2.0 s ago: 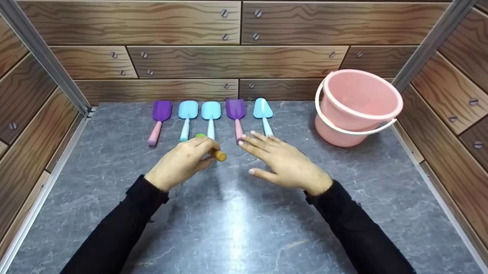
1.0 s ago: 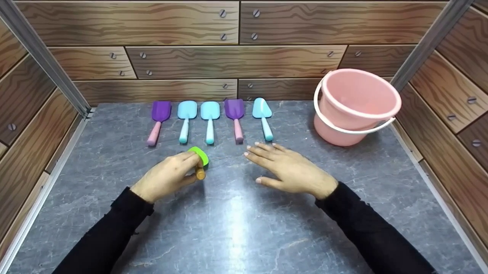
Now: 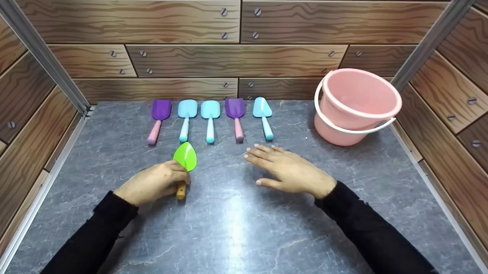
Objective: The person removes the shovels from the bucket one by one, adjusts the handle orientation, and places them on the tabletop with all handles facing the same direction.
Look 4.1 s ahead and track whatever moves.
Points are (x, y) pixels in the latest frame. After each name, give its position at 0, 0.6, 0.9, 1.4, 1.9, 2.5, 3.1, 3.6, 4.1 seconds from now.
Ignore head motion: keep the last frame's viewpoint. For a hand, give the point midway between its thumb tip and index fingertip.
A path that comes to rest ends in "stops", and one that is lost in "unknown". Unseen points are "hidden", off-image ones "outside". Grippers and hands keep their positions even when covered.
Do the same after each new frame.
green shovel with orange handle: (184, 168) (180, 170) (172, 162) stops
pink bucket with white handle: (357, 107) (357, 107) (357, 107) (357, 107) (357, 107) (355, 108) (343, 118) stops
left hand: (194, 190) (189, 187) (196, 177) (217, 155) (229, 147) (235, 148) (240, 148) (245, 149) (248, 150)
right hand: (258, 172) (259, 172) (262, 165) (277, 137) (316, 108) (346, 114) (328, 125) (341, 124) (340, 137)

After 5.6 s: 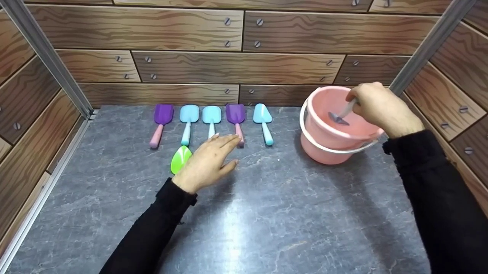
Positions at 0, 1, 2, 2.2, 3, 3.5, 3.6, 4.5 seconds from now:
light blue shovel: (345, 111) (348, 92) (305, 102) (299, 105) (279, 123) (271, 129) (269, 130) (255, 137)
left hand: (247, 154) (246, 153) (252, 145) (254, 143) (265, 138) (274, 136) (275, 136) (262, 142)
right hand: (356, 108) (365, 95) (325, 109) (319, 114) (302, 129) (291, 138) (289, 139) (280, 143)

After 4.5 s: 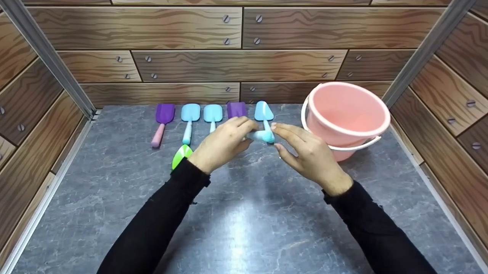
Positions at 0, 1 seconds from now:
light blue shovel: (255, 135) (241, 159)
left hand: (263, 140) (249, 166)

